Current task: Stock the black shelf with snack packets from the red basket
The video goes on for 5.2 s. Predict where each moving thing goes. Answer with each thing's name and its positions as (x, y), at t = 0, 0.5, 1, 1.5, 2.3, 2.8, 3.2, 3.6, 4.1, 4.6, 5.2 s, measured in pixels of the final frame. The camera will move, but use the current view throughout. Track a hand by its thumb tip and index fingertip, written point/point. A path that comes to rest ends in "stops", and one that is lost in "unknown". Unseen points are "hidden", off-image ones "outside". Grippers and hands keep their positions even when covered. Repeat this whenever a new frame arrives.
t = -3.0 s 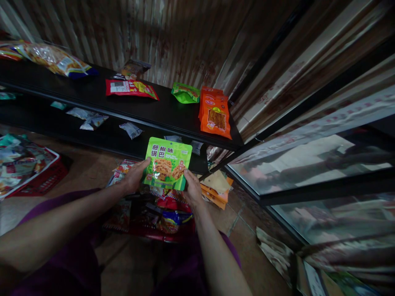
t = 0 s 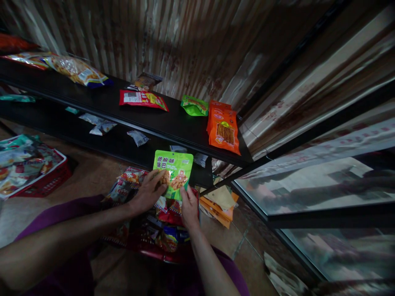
left hand: (164, 185)/(165, 172) (169, 182)/(173, 180) (163, 178)/(170, 180) (162, 170)/(168, 173) (162, 170)/(169, 174) (165, 186)/(169, 179) (162, 181)/(165, 175) (162, 181)/(165, 175) (163, 180)/(165, 176) (166, 182)/(168, 180) (170, 186)/(172, 182)
right hand: (182, 188)/(179, 180) (155, 214)/(160, 189) (191, 185)/(186, 181) (190, 186)/(186, 186) (191, 185)/(187, 184) (195, 183)/(192, 181) (188, 186)/(188, 180) (188, 186)/(189, 180) (189, 185)/(193, 177) (187, 188)/(187, 180) (174, 193)/(179, 177)

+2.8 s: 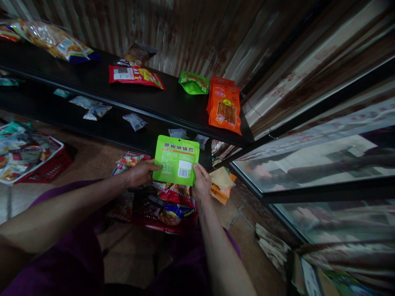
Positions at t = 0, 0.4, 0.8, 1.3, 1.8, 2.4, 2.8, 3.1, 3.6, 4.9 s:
left hand: (164, 168)/(168, 162) (161, 163)/(164, 157) (161, 163)/(164, 158) (162, 162)/(164, 158) (165, 165)/(167, 162) (169, 168)/(171, 164) (169, 173)/(176, 165) (170, 175)/(178, 169) (160, 159)/(159, 157) (158, 163)/(156, 165)
right hand: (194, 164)/(191, 163) (187, 167)/(187, 162) (187, 167)/(188, 162) (189, 166)/(192, 159) (187, 169)/(186, 162) (173, 174)/(178, 159) (171, 178)/(179, 159) (185, 171)/(181, 161) (190, 170)/(183, 160) (188, 165)/(183, 164)

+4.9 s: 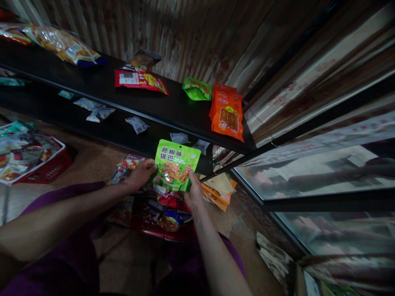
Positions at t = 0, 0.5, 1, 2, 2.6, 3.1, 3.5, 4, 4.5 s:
green rice cracker packet: (176, 166) (176, 167) (174, 168) (192, 139) (202, 95) (200, 92) (199, 96) stops
left hand: (160, 167)/(158, 169) (159, 166)/(156, 171) (159, 163)/(154, 170) (173, 135)/(169, 142) (184, 95)/(185, 98) (185, 90)/(186, 94) (184, 93)/(185, 97) (183, 93)/(183, 96) (183, 93)/(180, 94)
right hand: (189, 170)/(185, 169) (190, 171)/(185, 170) (189, 171)/(184, 170) (209, 151)/(202, 150) (212, 107)/(214, 104) (209, 105)/(216, 94) (208, 110)/(210, 101) (209, 109)/(210, 101) (208, 106)/(213, 98)

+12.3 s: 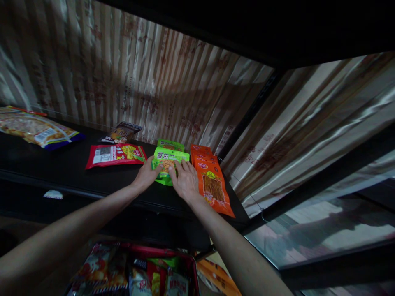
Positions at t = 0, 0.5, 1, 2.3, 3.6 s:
left hand: (162, 165)/(157, 157) (162, 167)/(157, 158) (161, 176)/(158, 166) (156, 176)/(158, 169) (154, 169)/(155, 166)
right hand: (171, 168)/(176, 161) (169, 172)/(176, 162) (171, 171)/(175, 164) (178, 170)/(183, 163) (184, 173)/(187, 166)

